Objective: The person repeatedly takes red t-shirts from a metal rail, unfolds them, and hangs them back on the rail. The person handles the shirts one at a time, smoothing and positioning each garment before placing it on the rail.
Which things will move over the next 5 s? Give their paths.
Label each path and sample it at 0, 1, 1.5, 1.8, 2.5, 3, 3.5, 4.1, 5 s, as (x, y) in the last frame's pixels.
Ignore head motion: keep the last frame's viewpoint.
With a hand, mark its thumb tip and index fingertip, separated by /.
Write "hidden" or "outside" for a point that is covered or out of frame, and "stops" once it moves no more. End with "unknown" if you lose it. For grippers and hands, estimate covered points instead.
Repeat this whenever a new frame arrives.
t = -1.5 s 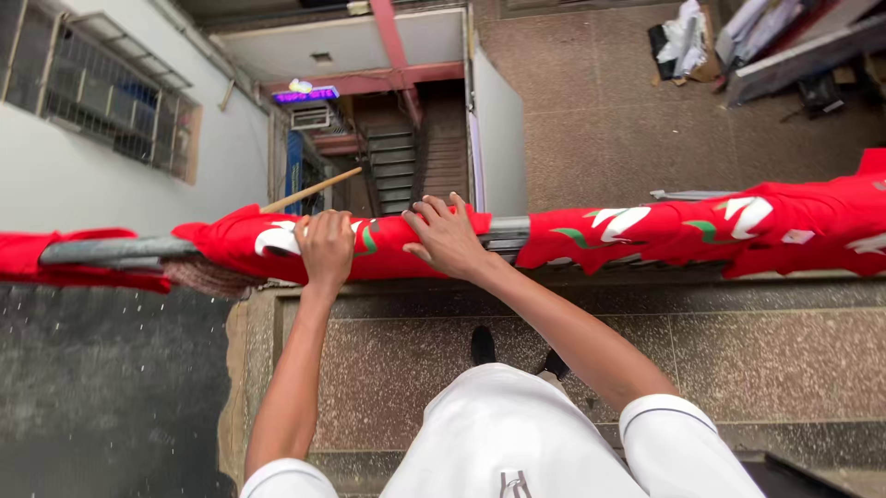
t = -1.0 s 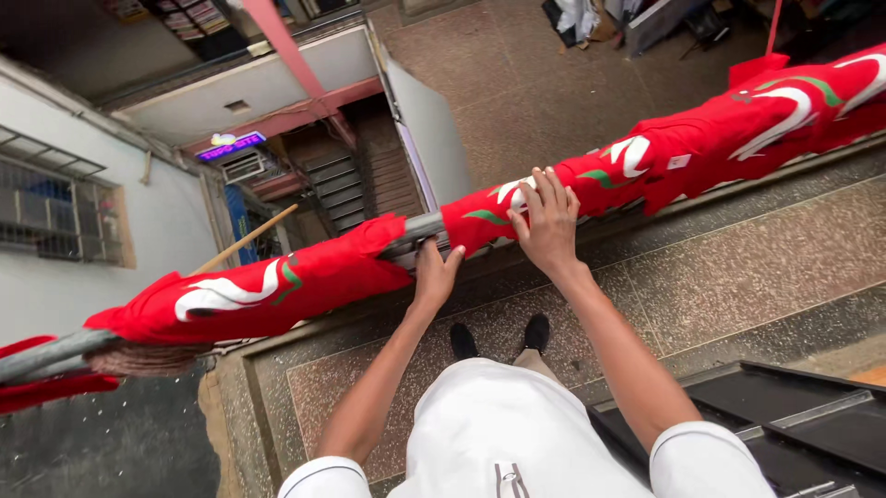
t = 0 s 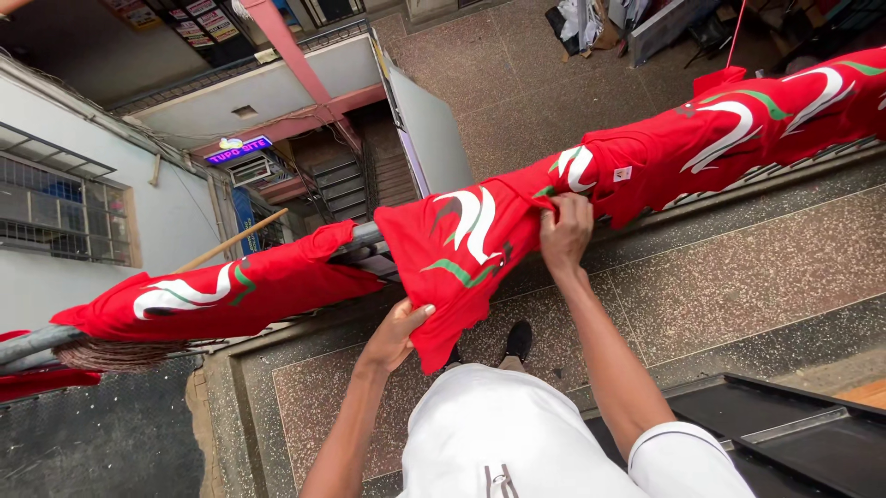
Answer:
red t-shirt with rooster print: (464, 252) (448, 259) (458, 261) (466, 267) (454, 303) (424, 300) (340, 324) (235, 330) (262, 278)
left hand: (437, 305)/(448, 295) (422, 346)/(414, 342) (470, 318)/(472, 314) (433, 298)/(432, 293) (444, 295)/(460, 283) (337, 318)/(351, 297) (221, 383)/(229, 367) (36, 386)/(43, 371) (217, 259)/(214, 274)
right hand: (546, 208)/(552, 202) (466, 253)/(464, 247) (459, 305)/(449, 294) (460, 303)/(496, 291) (496, 294)/(487, 284) (481, 271)/(475, 266) (409, 281)/(395, 259) (300, 252)/(301, 252) (263, 276)/(263, 244)

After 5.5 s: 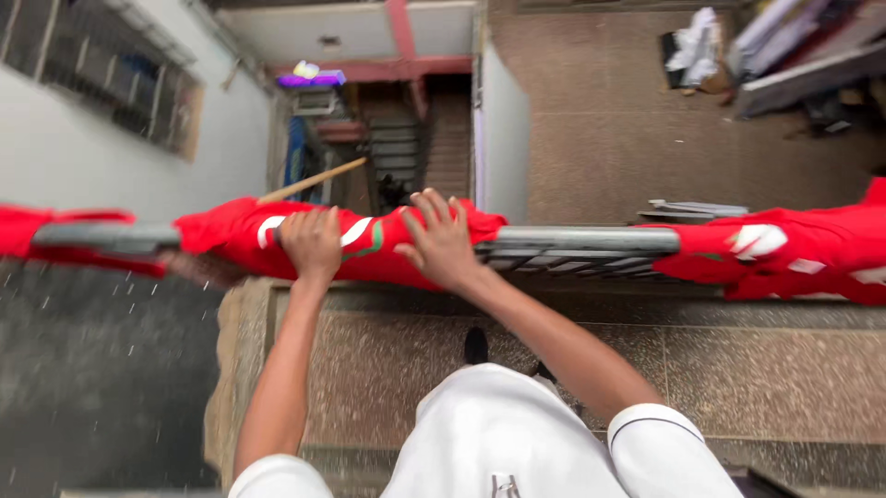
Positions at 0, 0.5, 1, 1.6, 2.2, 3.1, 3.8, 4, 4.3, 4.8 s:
red t-shirt with rooster print: (363, 242) (325, 242) stops
red t-shirt with rooster print: (851, 256) (851, 256) (851, 256) (835, 238) (820, 255) (813, 246) (706, 267) (776, 246) (757, 215) (672, 225)
left hand: (334, 207)/(327, 227) (492, 182)/(476, 193) (743, 273)/(732, 266) (772, 289)/(745, 264) (833, 277)/(838, 275) outside (827, 282)/(836, 279) (768, 278)/(785, 191) (855, 186)/(867, 80) (632, 159)/(620, 167)
right hand: (397, 248)/(404, 213) (512, 236)/(524, 214) (760, 237)/(789, 211) (835, 202)/(823, 208) outside outside (864, 249)/(854, 231) outside outside outside

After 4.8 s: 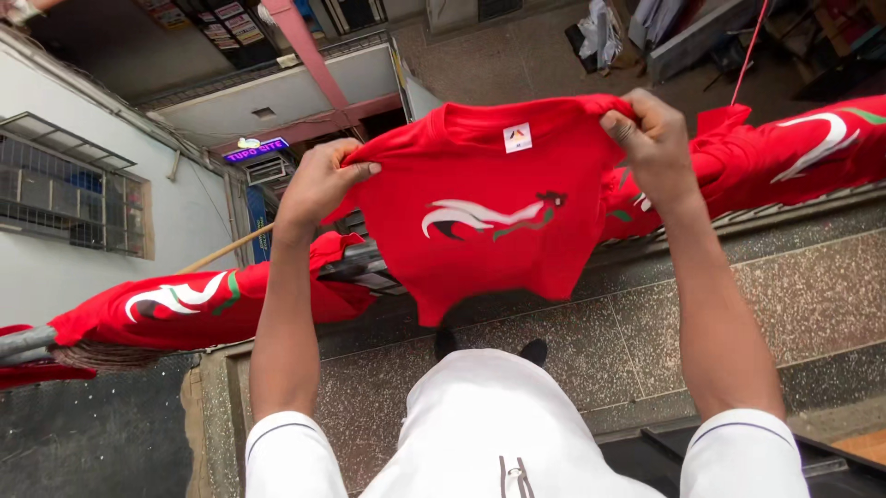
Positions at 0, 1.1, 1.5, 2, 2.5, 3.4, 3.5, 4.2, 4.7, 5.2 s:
red t-shirt with rooster print: (485, 208) (333, 325) (224, 371) (232, 270) (250, 290) (245, 291) (249, 291) (206, 295) stops
left hand: (377, 165)/(371, 173) (179, 360)/(188, 364) (4, 391)/(12, 395) (110, 227)/(90, 217) (208, 267)/(209, 280) (231, 285)/(217, 266) (235, 287)/(222, 270) (339, 248)/(330, 230) (585, 231)/(588, 213) (651, 218)/(660, 206)
right hand: (601, 113)/(612, 129) (412, 284)/(413, 274) (290, 298)/(289, 290) (217, 223)/(221, 183) (222, 277)/(255, 266) (247, 298)/(246, 264) (253, 301)/(248, 265) (416, 234)/(425, 200) (675, 200)/(716, 179) (727, 183)/(752, 175)

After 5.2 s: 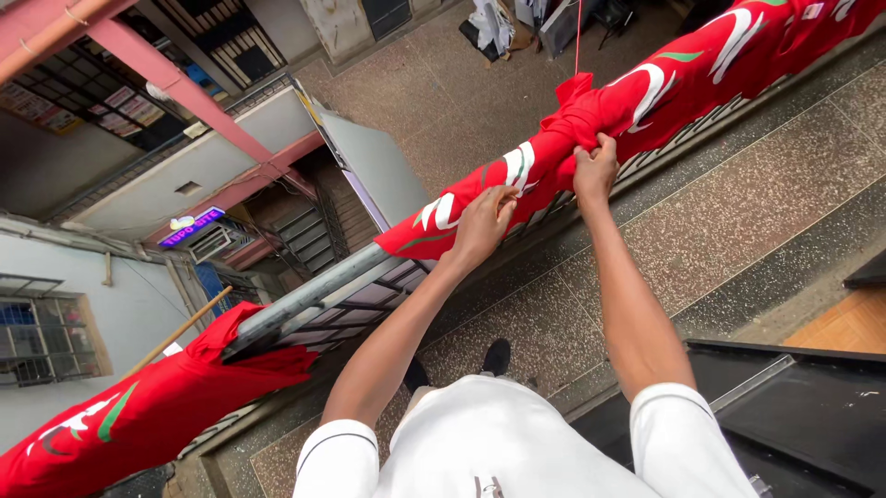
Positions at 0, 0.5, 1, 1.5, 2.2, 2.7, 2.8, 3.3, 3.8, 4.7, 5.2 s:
red t-shirt with rooster print: (626, 107) (639, 102) (621, 111) (602, 137) (552, 240) (479, 292) (483, 274) (461, 222) (416, 252) (122, 495) outside
left hand: (513, 204)/(517, 191) (548, 194)/(554, 184) (539, 193)/(541, 182) (597, 170)/(592, 167) (579, 280)/(551, 275) (442, 255)/(453, 232) (425, 245)/(429, 222) (368, 227)/(382, 210) (326, 272)/(322, 262) outside outside
right hand: (580, 148)/(599, 134) (574, 163)/(610, 137) (591, 170)/(594, 155) (556, 216)/(561, 221) (603, 248)/(527, 225) (537, 241)/(532, 221) (531, 232)/(526, 207) (535, 192)/(531, 163) (503, 178)/(500, 177) (249, 378)/(255, 376) (79, 311)/(97, 301)

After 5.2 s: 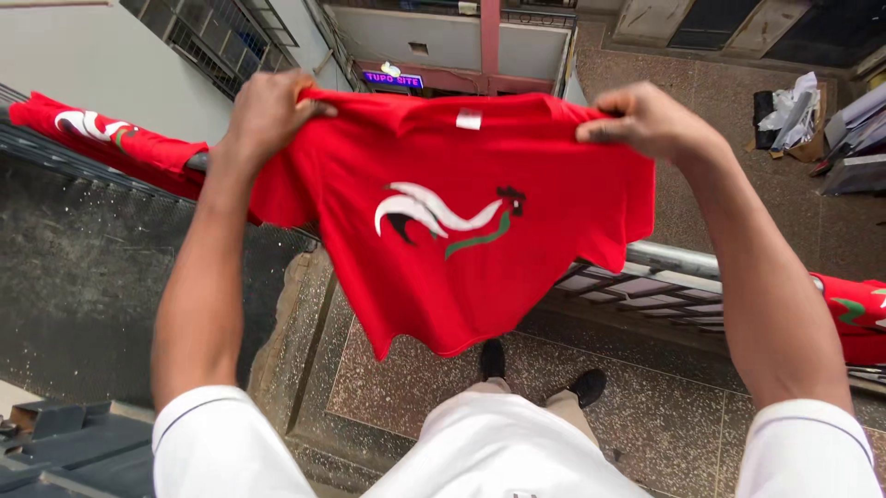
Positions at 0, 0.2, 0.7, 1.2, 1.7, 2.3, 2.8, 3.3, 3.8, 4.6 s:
red t-shirt with rooster print: (450, 214) (463, 189) (458, 224) (458, 226) (458, 227) (450, 224) (440, 222) (443, 226) (459, 227) (459, 227)
left hand: (332, 113)/(314, 103) (354, 76)/(337, 40) (445, 193)/(437, 202) (439, 195)/(438, 201) (442, 192)/(442, 191) (491, 203)/(492, 187) (589, 238)/(564, 220) (654, 246)/(650, 231) outside outside
right hand: (585, 140)/(598, 142) (578, 106)/(581, 72) (466, 227)/(491, 207) (542, 229)/(558, 211) (596, 214)/(600, 213) (606, 192)/(607, 184) (587, 211)/(596, 230) (649, 246)/(648, 235) outside outside

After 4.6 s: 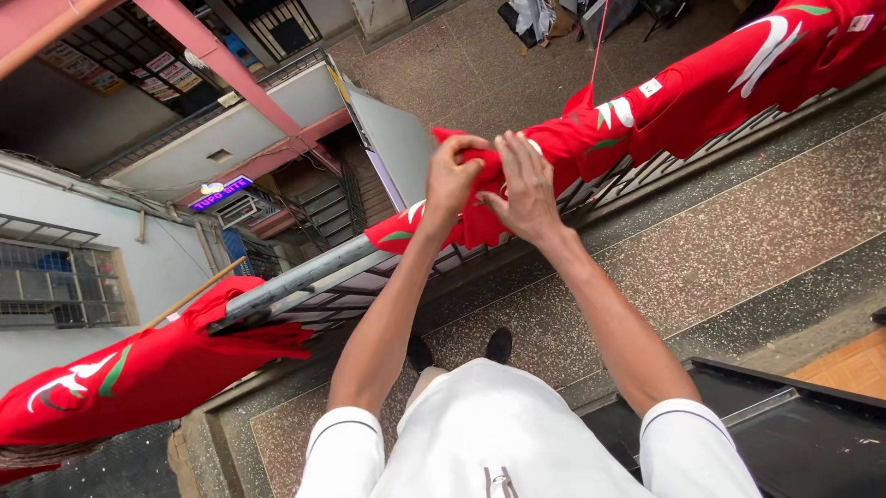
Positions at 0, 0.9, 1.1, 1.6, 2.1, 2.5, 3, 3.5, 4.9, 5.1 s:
red t-shirt with rooster print: (498, 173) (486, 147) (492, 145) (572, 137) (466, 243) (529, 228) (488, 243) (542, 218) (412, 286) (324, 333)
left hand: (479, 163)/(485, 141) (494, 257)/(472, 223) (520, 243)/(517, 236) (486, 166)/(484, 148) (542, 228)/(524, 210) (520, 232)/(516, 184) (527, 210)/(519, 196) (501, 244)/(500, 224) (311, 316)/(311, 303) (235, 380)/(248, 343)
right hand: (481, 193)/(495, 140) (543, 60)/(520, 53) (545, 67)/(523, 56) (672, 93)/(694, 65) (520, 200)/(521, 134) (522, 144)/(549, 130) (528, 239)/(511, 171) (544, 147)/(556, 143) (507, 224)/(506, 215) (408, 263)/(422, 257)

